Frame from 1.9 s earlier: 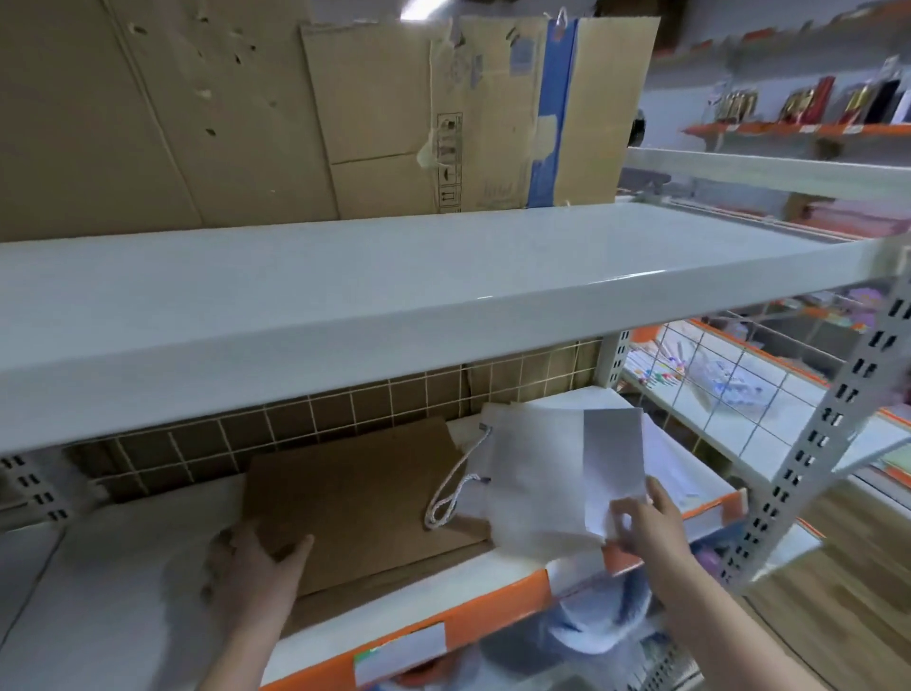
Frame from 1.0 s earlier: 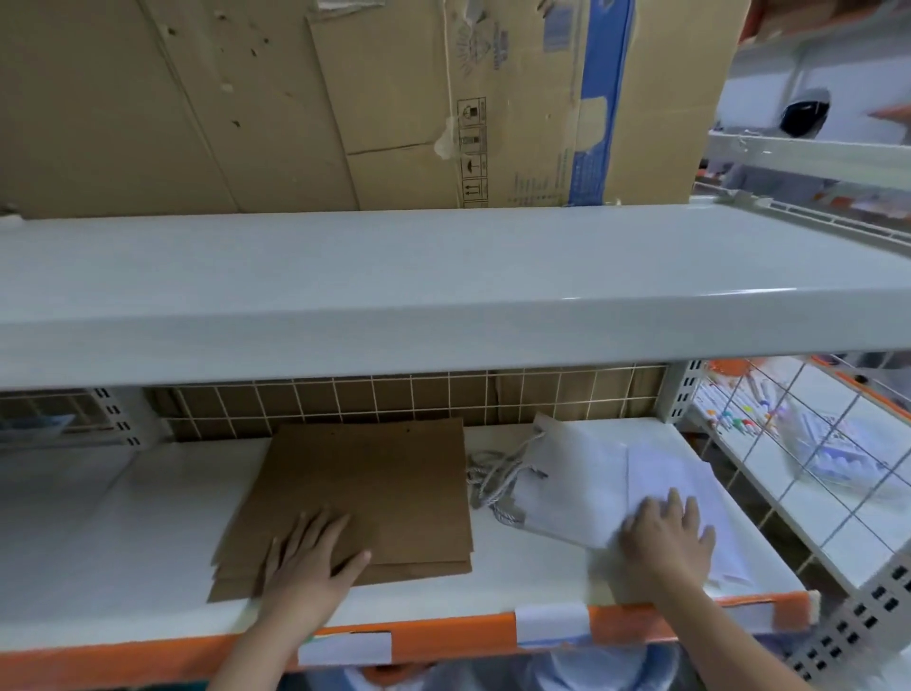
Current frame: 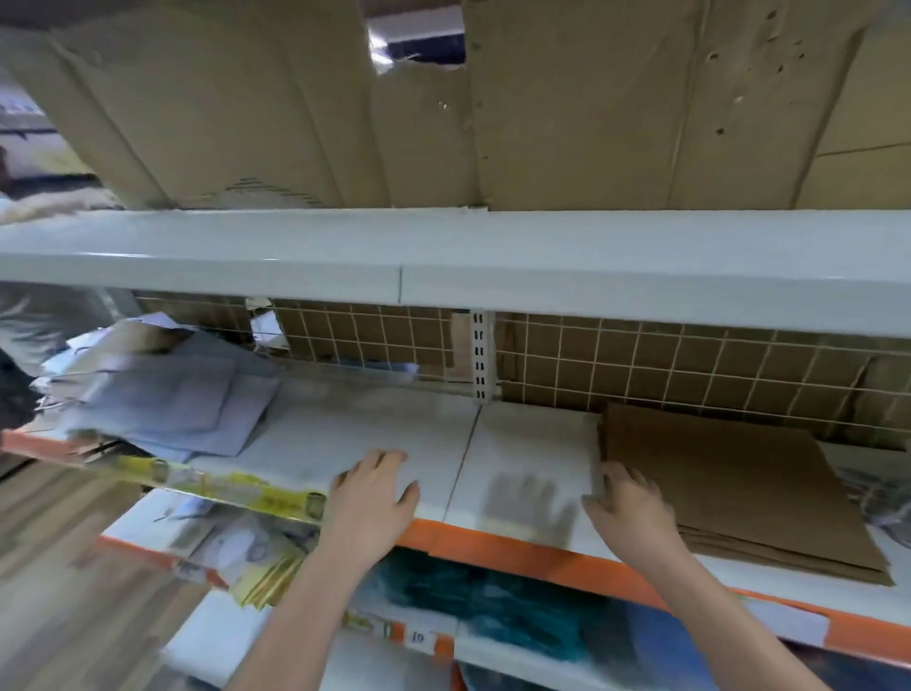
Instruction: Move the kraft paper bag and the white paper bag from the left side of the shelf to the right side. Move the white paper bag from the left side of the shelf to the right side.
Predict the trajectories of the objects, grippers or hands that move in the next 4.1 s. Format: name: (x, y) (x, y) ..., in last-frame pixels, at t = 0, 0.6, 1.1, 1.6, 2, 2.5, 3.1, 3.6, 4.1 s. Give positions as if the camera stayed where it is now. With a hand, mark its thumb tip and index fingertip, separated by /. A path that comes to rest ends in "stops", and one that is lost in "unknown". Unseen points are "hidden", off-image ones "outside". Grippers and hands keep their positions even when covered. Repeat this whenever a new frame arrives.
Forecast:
translucent white paper bag: (221, 413) (221, 413) (221, 413) (221, 413) (221, 413) (235, 410) (300, 426) (398, 455) (575, 514)
translucent white paper bag: (157, 392) (157, 392) (157, 392) (157, 392) (157, 392) (130, 381) (76, 339) (207, 407) (372, 431)
left hand: (416, 473)/(408, 445) (198, 473)/(194, 449) (142, 432)/(131, 417) (124, 410)/(72, 411) (126, 421)/(84, 413) (74, 396)/(70, 385) outside (172, 421)/(160, 405) (321, 441)/(312, 428)
right hand: (586, 492)/(594, 461) (362, 468)/(374, 442) (301, 438)/(313, 421) (264, 440)/(283, 431) (221, 432)/(246, 432) (265, 425)/(290, 411) (336, 457)/(367, 436) (433, 493)/(466, 470) (614, 586)/(649, 565)

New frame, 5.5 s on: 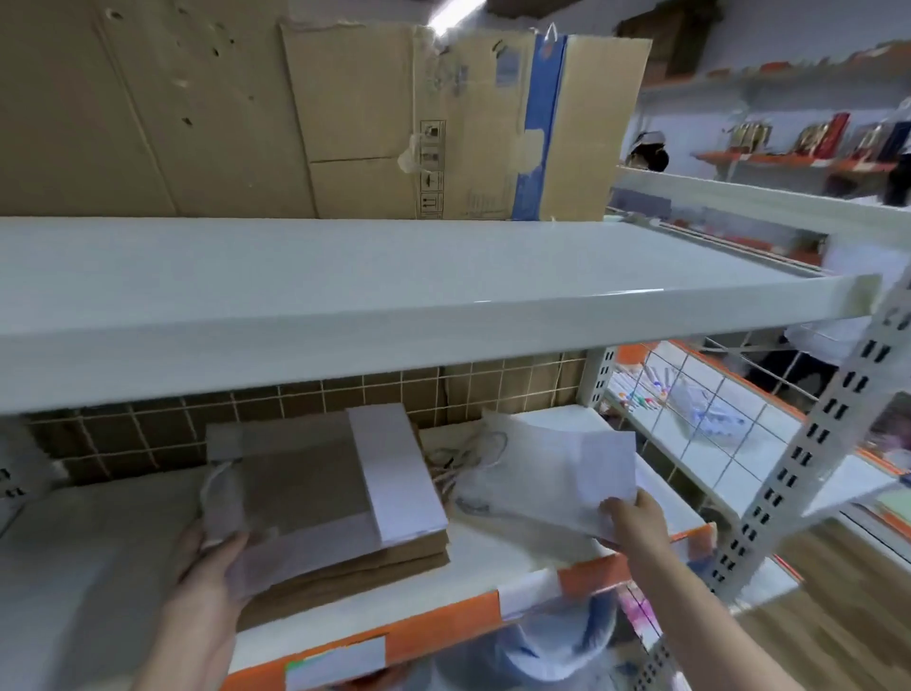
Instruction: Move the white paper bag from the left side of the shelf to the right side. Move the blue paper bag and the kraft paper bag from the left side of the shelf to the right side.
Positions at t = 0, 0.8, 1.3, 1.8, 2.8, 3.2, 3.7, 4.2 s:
translucent white paper bag: (325, 492) (535, 469) stops
left hand: (249, 533)/(255, 511) (500, 480)/(472, 437) (480, 490)/(476, 466) (251, 538)/(240, 504) outside outside outside unknown
right hand: (604, 502)/(609, 499) (586, 477)/(590, 469) (582, 480)/(584, 466) (433, 502)/(439, 469) outside outside outside outside

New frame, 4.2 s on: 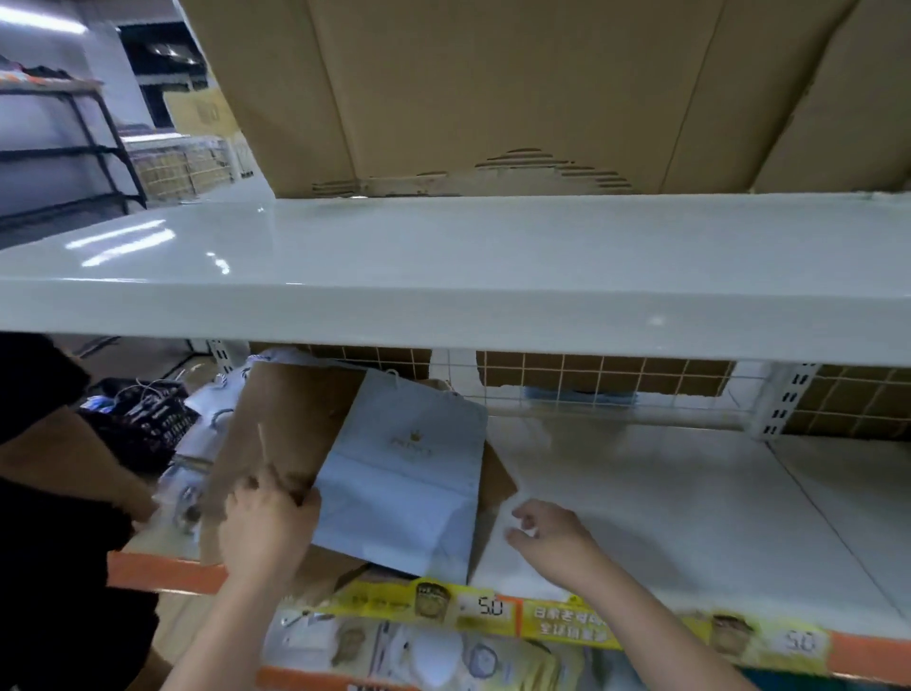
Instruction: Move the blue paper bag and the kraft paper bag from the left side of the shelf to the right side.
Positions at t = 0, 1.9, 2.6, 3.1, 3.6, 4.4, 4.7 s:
light blue paper bag: (403, 473) hidden hidden (879, 625) (793, 518) stops
kraft paper bag: (292, 442) hidden hidden (755, 513) outside outside outside

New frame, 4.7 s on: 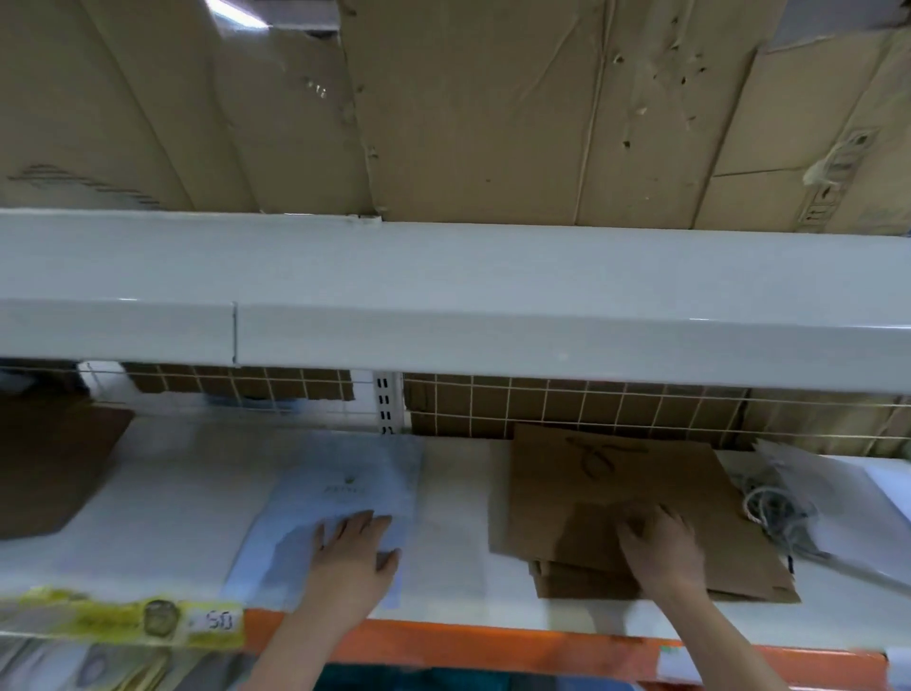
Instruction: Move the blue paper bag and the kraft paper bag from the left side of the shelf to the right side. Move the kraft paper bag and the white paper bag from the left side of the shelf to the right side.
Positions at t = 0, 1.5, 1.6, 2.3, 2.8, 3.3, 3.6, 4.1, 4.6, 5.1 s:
kraft paper bag: (50, 463) (50, 463) (50, 463) (1, 427) outside outside outside (90, 460) (215, 505) (393, 502)
translucent white paper bag: hidden outside outside outside outside outside (18, 447) (141, 494) (337, 579) (581, 614)
left hand: (394, 562)/(389, 551) outside outside outside outside outside outside outside (6, 547)/outside (249, 520)/(253, 500)
right hand: (620, 520)/(626, 512) (115, 493)/(127, 468) (113, 490)/(124, 466) (47, 468)/(64, 456) outside outside (43, 485)/(84, 455) (163, 551)/(187, 515) (362, 666)/(396, 623) outside/(647, 674)

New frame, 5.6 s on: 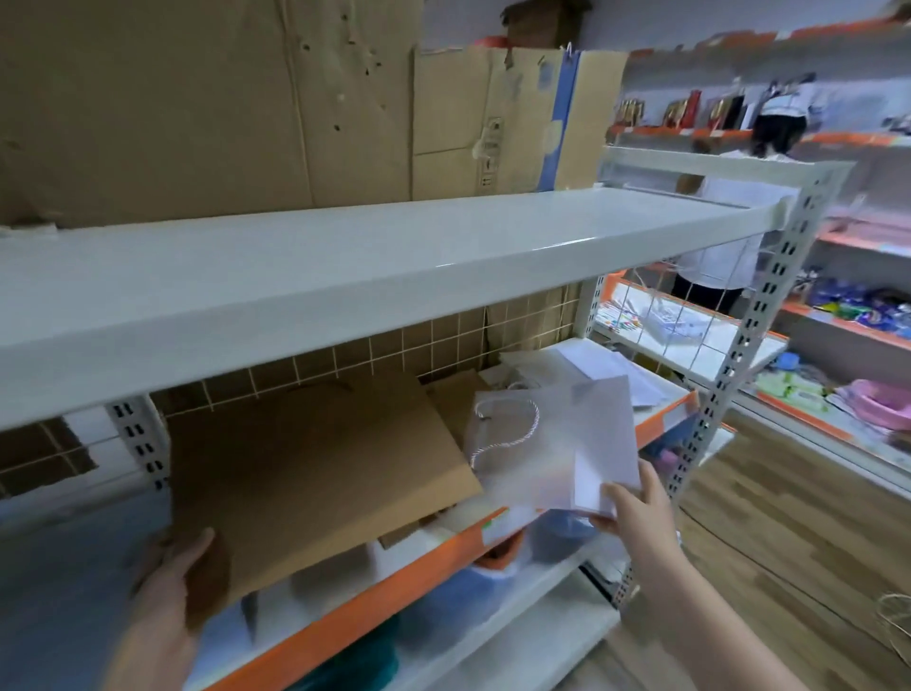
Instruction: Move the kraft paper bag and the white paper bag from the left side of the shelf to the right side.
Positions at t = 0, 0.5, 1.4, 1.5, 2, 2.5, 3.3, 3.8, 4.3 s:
kraft paper bag: (313, 477) (393, 454) (447, 437) (441, 431) stops
translucent white paper bag: (555, 446) (605, 367) (588, 376) stops
left hand: (214, 525)/(220, 515) (334, 493)/(322, 493) (461, 449)/(422, 442) (462, 451)/(423, 441) (428, 460)/(393, 446) (195, 641)/(151, 609) outside unknown
right hand: (608, 491)/(612, 458) (642, 401)/(643, 382) (607, 387)/(598, 387) (606, 384)/(598, 387) (544, 401)/(534, 380) (401, 510)/(386, 475) outside outside outside

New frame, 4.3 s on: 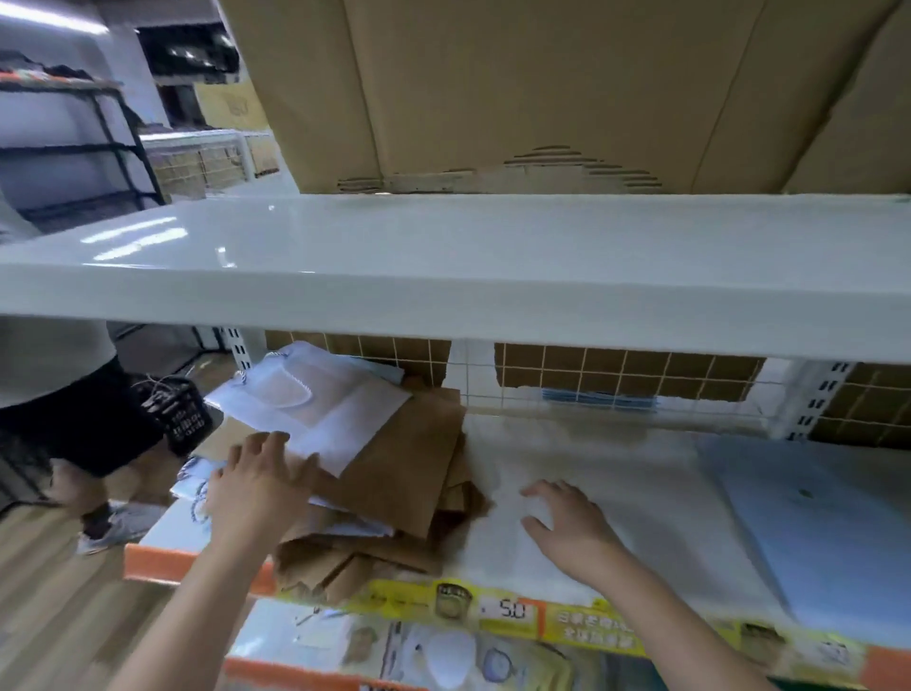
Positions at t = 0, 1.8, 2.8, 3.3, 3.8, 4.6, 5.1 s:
translucent white paper bag: (310, 403) (446, 452) (894, 518) outside outside outside outside
kraft paper bag: (384, 463) (716, 545) outside outside outside outside outside
left hand: (313, 456)/(283, 438) (419, 474)/(422, 463) (892, 551)/(909, 537) unknown
right hand: (523, 510)/(519, 486) (876, 651)/(888, 607) outside outside outside outside outside

